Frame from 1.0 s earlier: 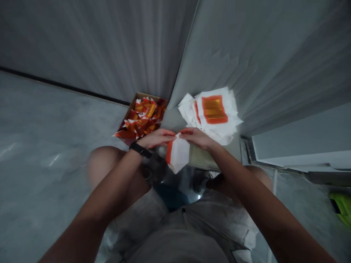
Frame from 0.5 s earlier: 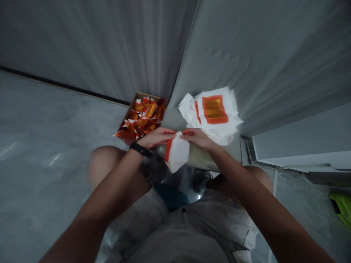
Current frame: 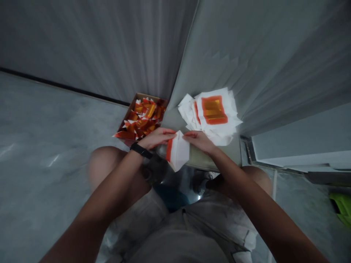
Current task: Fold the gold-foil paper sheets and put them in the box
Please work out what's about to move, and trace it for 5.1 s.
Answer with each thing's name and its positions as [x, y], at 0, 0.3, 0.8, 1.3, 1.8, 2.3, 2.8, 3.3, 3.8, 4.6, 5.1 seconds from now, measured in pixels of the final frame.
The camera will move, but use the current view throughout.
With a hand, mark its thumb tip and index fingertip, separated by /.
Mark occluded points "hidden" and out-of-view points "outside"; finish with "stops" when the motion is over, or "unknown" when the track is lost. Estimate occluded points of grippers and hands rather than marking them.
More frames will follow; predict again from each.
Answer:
gold-foil paper sheet: [178, 151] [178, 153] [174, 147] [172, 146] [171, 150] [171, 150] [175, 147] [176, 147] [176, 148] [180, 145] [178, 147]
left hand: [178, 135]/[179, 135] [179, 136]/[180, 137] [175, 136]/[178, 135] [174, 128]/[174, 136] [176, 133]/[175, 138] [176, 134]/[175, 136] [175, 129]/[175, 131] [177, 131]/[176, 132] [177, 132]/[177, 131] [165, 139]/[161, 138] [167, 143]/[164, 141]
right hand: [182, 136]/[182, 137] [177, 132]/[179, 134] [181, 130]/[181, 132] [180, 130]/[181, 131] [178, 133]/[177, 133] [176, 133]/[177, 135] [180, 132]/[180, 132] [178, 133]/[179, 135] [177, 133]/[179, 134] [197, 154]/[199, 143] [190, 152]/[186, 149]

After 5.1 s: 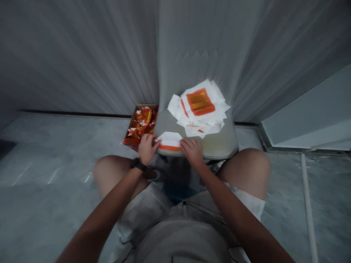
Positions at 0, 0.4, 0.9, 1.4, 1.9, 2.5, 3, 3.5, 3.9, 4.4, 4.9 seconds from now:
gold-foil paper sheet: [170, 142] [169, 141] [170, 138] [171, 137] [171, 138] [170, 141] [179, 140] [183, 140] [187, 137] [182, 136] [183, 137]
left hand: [160, 140]/[157, 139] [158, 149]/[160, 144] [159, 141]/[161, 140] [162, 138]/[166, 134] [166, 145]/[167, 134] [167, 150]/[160, 145] [180, 145]/[181, 146] [182, 144]/[184, 142] [183, 141]/[183, 138] [180, 138]/[182, 137] [183, 142]/[183, 139]
right hand: [181, 144]/[178, 142] [179, 150]/[179, 144] [181, 144]/[180, 143] [181, 140]/[179, 135] [174, 145]/[177, 137] [180, 149]/[177, 148] [181, 154]/[182, 144] [185, 150]/[185, 141] [188, 145]/[183, 144] [184, 142]/[179, 141] [185, 147]/[180, 144]

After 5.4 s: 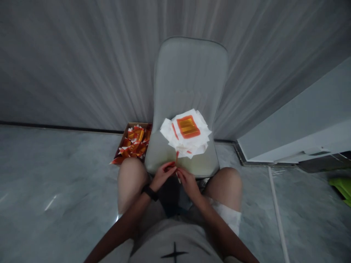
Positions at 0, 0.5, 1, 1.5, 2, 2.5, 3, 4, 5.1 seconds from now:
gold-foil paper sheet: [177, 163] [177, 163] [176, 163] [182, 168] [184, 170] [182, 169] [153, 162] hidden hidden
left hand: [176, 167]/[175, 163] [176, 170]/[176, 163] [173, 163]/[174, 165] [180, 166]/[178, 171] [182, 165]/[181, 168] [177, 163]/[175, 168] [151, 157]/[152, 157] unknown
right hand: [178, 172]/[173, 169] [177, 172]/[174, 169] [180, 169]/[178, 169] [185, 164]/[181, 168] [188, 166]/[183, 167] [186, 160]/[182, 165] [185, 164]/[183, 170] [221, 192]/[222, 195] [222, 186]/[219, 187]

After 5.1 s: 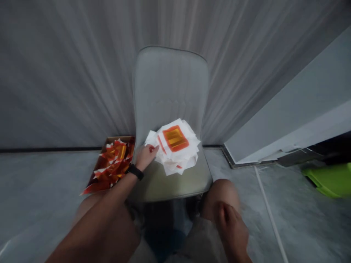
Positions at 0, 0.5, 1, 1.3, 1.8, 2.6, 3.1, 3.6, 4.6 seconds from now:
gold-foil paper sheet: [175, 138] [175, 139] [168, 131] [160, 176] [163, 184] [162, 184] [163, 183] [164, 178] [161, 177]
left hand: [158, 147]/[155, 150] [162, 144]/[160, 147] [156, 137]/[152, 132] [143, 177]/[146, 172] [143, 190]/[143, 191] [155, 198]/[158, 184] [150, 190]/[154, 183] [159, 184]/[162, 177] [157, 182]/[155, 171]
right hand: [220, 206]/[217, 206] [182, 136]/[188, 130] [182, 135]/[178, 134] [182, 176]/[174, 174] [175, 185]/[177, 186] [171, 195]/[169, 185] [177, 188]/[175, 186] [174, 174]/[173, 172] [167, 180]/[169, 171]

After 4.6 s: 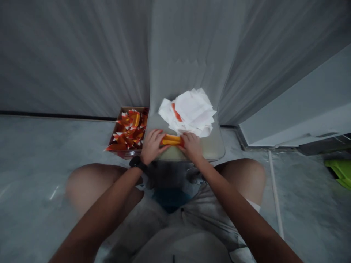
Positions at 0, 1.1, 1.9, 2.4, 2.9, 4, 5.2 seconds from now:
gold-foil paper sheet: [172, 140] [170, 144] [168, 143] [170, 147] [169, 145] [165, 147] [164, 146]
left hand: [169, 144]/[166, 134] [166, 156]/[170, 146] [176, 157]/[173, 144] [169, 155]/[169, 151] [161, 138]/[168, 139] [165, 146]/[164, 136] [166, 146]/[165, 135]
right hand: [178, 144]/[180, 136] [179, 150]/[178, 142] [171, 139]/[173, 136] [170, 138]/[174, 145] [172, 139]/[167, 148] [166, 137]/[163, 136] [169, 132]/[169, 130]

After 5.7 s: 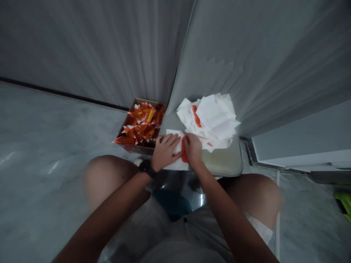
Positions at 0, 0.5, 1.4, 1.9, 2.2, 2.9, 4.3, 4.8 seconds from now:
gold-foil paper sheet: [178, 150] [177, 151] [176, 151] [184, 157] [187, 160] [174, 139] [174, 139] [177, 143]
left hand: [182, 150]/[182, 138] [179, 144]/[181, 132] [177, 137]/[181, 133] [180, 140]/[181, 138] [178, 143]/[177, 141] [166, 146]/[164, 146] [172, 168]/[173, 154] [174, 141]/[176, 141]
right hand: [186, 137]/[183, 134] [181, 141]/[178, 137] [179, 135]/[182, 137] [181, 141]/[182, 141] [183, 142]/[181, 141] [175, 161]/[172, 155] [180, 154]/[177, 149] [184, 133]/[188, 132]

